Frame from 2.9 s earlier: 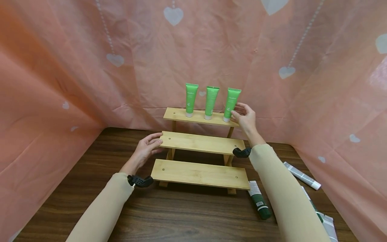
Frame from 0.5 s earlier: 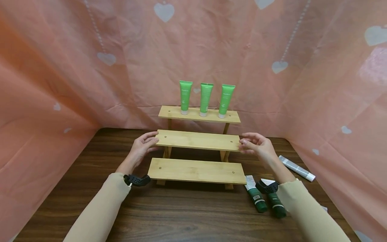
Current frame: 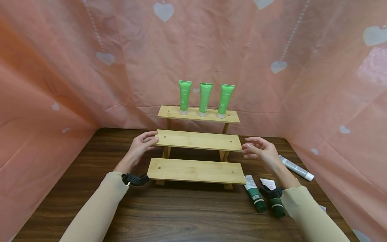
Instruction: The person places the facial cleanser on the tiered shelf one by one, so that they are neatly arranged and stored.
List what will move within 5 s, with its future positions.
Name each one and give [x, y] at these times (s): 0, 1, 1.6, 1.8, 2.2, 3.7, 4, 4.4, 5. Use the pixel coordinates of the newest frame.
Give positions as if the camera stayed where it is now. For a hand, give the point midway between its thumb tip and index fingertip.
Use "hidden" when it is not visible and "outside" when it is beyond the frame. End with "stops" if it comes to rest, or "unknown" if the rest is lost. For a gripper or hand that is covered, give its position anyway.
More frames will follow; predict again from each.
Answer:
white and dark green cleanser tube: [273, 198] [273, 198] [273, 198] [273, 198] [273, 198] [271, 194] [270, 189] [269, 180] [265, 169]
right hand: [250, 143] [269, 163] [279, 179] [281, 183] [281, 190] [275, 186] [274, 181] [274, 172] [272, 161]

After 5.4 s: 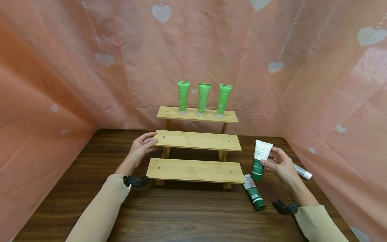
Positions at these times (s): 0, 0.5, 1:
white and dark green cleanser tube: [259, 160] [250, 153] [236, 147]
right hand: [266, 154] [257, 147] [243, 140]

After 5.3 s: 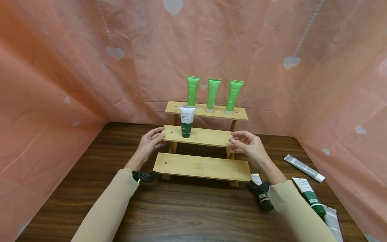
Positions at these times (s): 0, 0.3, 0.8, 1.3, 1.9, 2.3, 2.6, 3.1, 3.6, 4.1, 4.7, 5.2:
white and dark green cleanser tube: [261, 192] [261, 192] [261, 192] [261, 192] [261, 192] [260, 192] [259, 192] [259, 191] [263, 185] [267, 174] [268, 161] [257, 153]
right hand: [235, 137] [245, 147] [261, 157] [267, 168] [267, 182] [266, 187] [263, 188] [262, 188] [267, 181] [272, 170] [274, 159] [262, 151]

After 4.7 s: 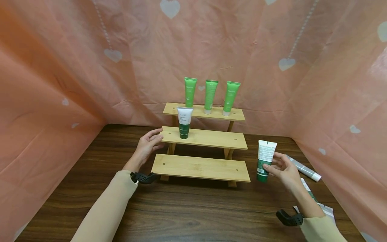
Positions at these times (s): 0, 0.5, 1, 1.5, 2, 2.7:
white and dark green cleanser tube: [264, 161] [254, 152] [242, 144] [230, 137] [221, 130] [211, 126]
right hand: [270, 159] [259, 150] [247, 142] [235, 135] [226, 128] [218, 124]

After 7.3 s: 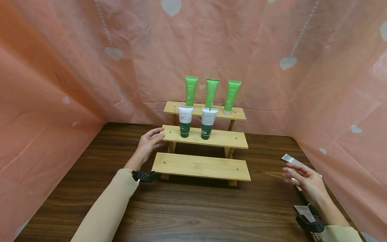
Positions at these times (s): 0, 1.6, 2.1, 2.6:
right hand: [290, 167] [310, 186] [309, 187] [303, 185]

